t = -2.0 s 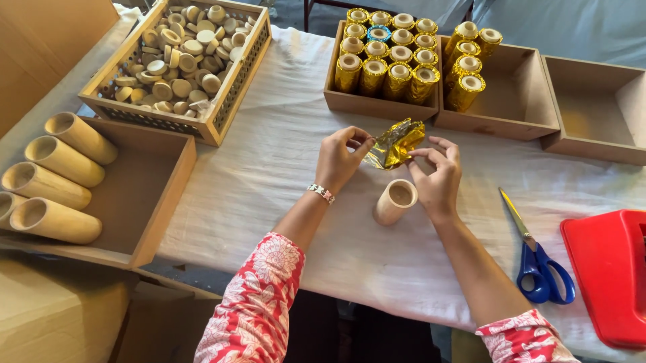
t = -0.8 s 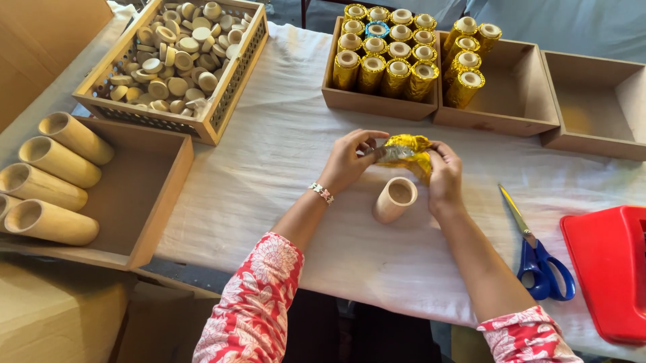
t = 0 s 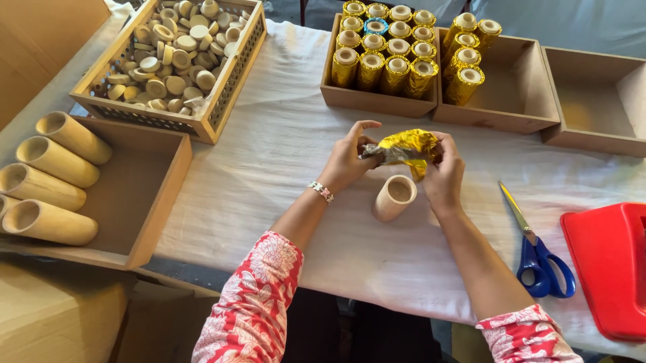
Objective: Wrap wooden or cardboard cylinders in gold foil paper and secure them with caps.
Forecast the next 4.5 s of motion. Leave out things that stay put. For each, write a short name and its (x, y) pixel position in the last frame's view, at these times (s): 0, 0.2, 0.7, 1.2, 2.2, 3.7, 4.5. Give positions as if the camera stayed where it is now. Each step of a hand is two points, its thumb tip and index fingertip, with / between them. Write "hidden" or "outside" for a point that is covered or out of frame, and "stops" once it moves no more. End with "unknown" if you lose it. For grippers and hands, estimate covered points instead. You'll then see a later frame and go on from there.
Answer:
gold foil sheet: (406, 149) (409, 152) (388, 159) (379, 159) (406, 135) (395, 118) (399, 172)
hollow wooden cylinder: (395, 198) (395, 198) (395, 198) (395, 198) (395, 198) (398, 163) (441, 139)
left hand: (382, 158)/(378, 125) (375, 154)/(373, 123) (378, 146)/(381, 131) (374, 139)/(372, 129) (356, 139)/(368, 135) (381, 169)/(382, 155) (378, 158)/(380, 157)
right hand: (422, 152)/(426, 135) (442, 147)/(439, 135) (424, 148)/(420, 138) (402, 156)/(420, 132) (450, 135)/(462, 135) (397, 183)/(423, 159) (447, 164)/(446, 136)

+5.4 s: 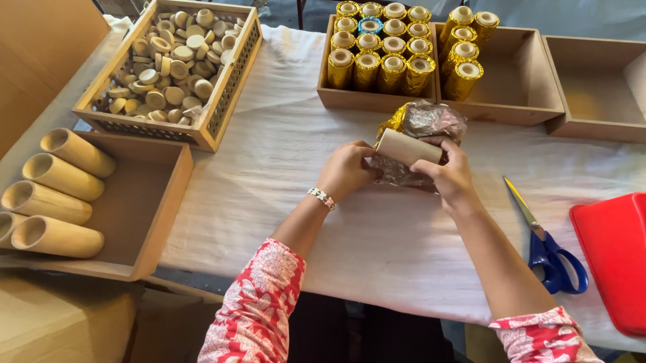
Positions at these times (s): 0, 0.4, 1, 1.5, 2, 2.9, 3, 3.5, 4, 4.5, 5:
gold foil sheet: (424, 129) (420, 131) (423, 132) (421, 132) (420, 132) (416, 137) (414, 137) (407, 139) (402, 147) stops
hollow wooden cylinder: (409, 150) (405, 162) (401, 171) (402, 168) (404, 161) (400, 162) (400, 163) (401, 163) (397, 170) (397, 176) (396, 179)
left hand: (381, 173)/(381, 155) (372, 189)/(381, 140) (374, 202)/(391, 149) (378, 181)/(393, 156) (381, 166)/(389, 146) (384, 173)/(385, 150) (384, 169)/(383, 151) (382, 165)/(384, 152) (374, 160)/(379, 155) (367, 150)/(366, 139) (367, 150)/(365, 137)
right hand: (415, 165)/(421, 141) (412, 175)/(421, 150) (414, 182)/(410, 160) (416, 171)/(411, 154) (410, 180)/(413, 151) (413, 171)/(413, 154) (413, 168)/(414, 156) (414, 174)/(414, 156) (413, 175)/(409, 163) (415, 185)/(409, 168) (414, 187)/(407, 168)

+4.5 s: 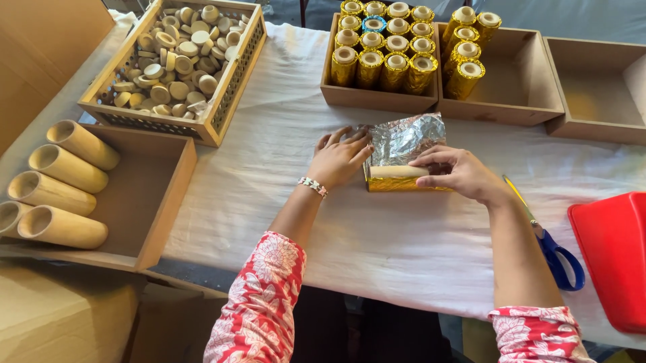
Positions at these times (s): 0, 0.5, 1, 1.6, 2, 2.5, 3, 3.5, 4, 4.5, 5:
gold foil sheet: (404, 149) (402, 150) (402, 153) (404, 158) (404, 158) (403, 156) (407, 157) (402, 158) (398, 168) (394, 163) (390, 165)
left hand: (369, 149)/(368, 138) (370, 149)/(367, 136) (364, 142)/(363, 136) (369, 142)/(369, 138) (384, 166)/(376, 158) (376, 180)/(380, 156) (374, 179)/(381, 153) (373, 179)/(382, 152) (371, 179)/(373, 160) (371, 166)/(367, 159) (372, 160)/(363, 138)
right hand: (418, 184)/(411, 167) (417, 186)/(409, 168) (416, 180)/(408, 168) (413, 179)/(407, 171) (413, 172)/(414, 168) (416, 157)/(422, 161) (442, 155)/(449, 152) (408, 180)/(409, 153) (409, 182)/(408, 167) (409, 170)/(419, 158) (405, 183)/(401, 155)

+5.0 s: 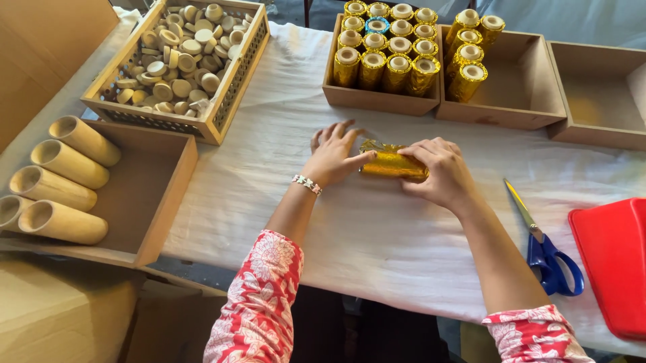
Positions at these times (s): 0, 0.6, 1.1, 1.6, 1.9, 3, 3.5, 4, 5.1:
gold foil sheet: (392, 163) (391, 168) (391, 163) (394, 169) (394, 162) (398, 157) (399, 157) (414, 156) (413, 154)
hollow wooden cylinder: (391, 165) (390, 168) (390, 163) (391, 169) (392, 162) (396, 157) (397, 157) (404, 155) (403, 154)
left hand: (373, 158)/(364, 137) (373, 180)/(374, 156) (367, 175)/(382, 151) (371, 178)/(377, 156) (375, 159)/(379, 142) (378, 170)/(388, 142) (378, 167)/(385, 147) stops
right hand: (406, 182)/(402, 154) (401, 183)/(402, 160) (402, 165)/(408, 151) (406, 178)/(408, 155) (408, 158)/(413, 149) (407, 169)/(409, 151) (407, 167)/(412, 151) (532, 132)/(534, 132) outside

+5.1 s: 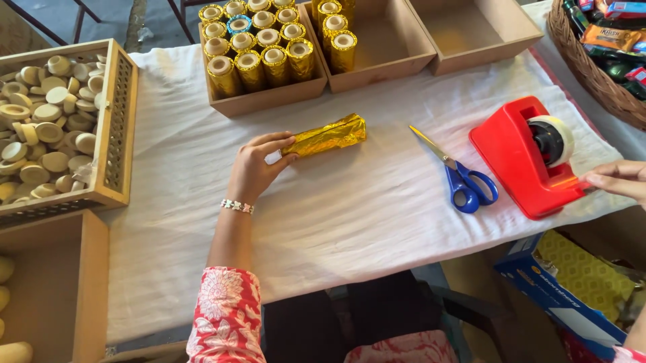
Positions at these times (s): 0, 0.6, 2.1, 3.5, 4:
right hand: (592, 179)/(584, 182) (612, 196)/(625, 182) (397, 189)/(392, 183) (320, 134)/(308, 140) (315, 138)/(306, 137)

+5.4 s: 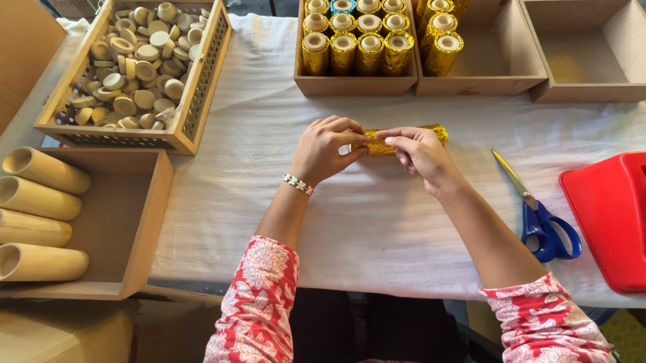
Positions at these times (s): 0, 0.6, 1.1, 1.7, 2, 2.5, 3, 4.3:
gold foil sheet: (394, 141) (395, 139) (395, 139) (388, 139) (405, 139) (363, 103) (375, 129) (372, 141)
hollow wooden cylinder: (385, 142) (385, 141) (385, 141) (385, 140) (400, 140) (361, 113) (372, 139) (371, 154)
left hand: (366, 149)/(368, 141) (367, 148)/(376, 139) (368, 150)/(369, 135) (369, 149)/(361, 140) (384, 160)/(391, 110) (367, 141)/(348, 92) (373, 163)/(370, 123) (365, 151)/(364, 136)
right hand: (389, 140)/(378, 137) (389, 139)/(379, 133) (389, 145)/(377, 132) (401, 137)/(390, 141) (430, 116)/(416, 121) (473, 100)/(462, 100) (444, 105)/(433, 107) (391, 151)/(381, 139)

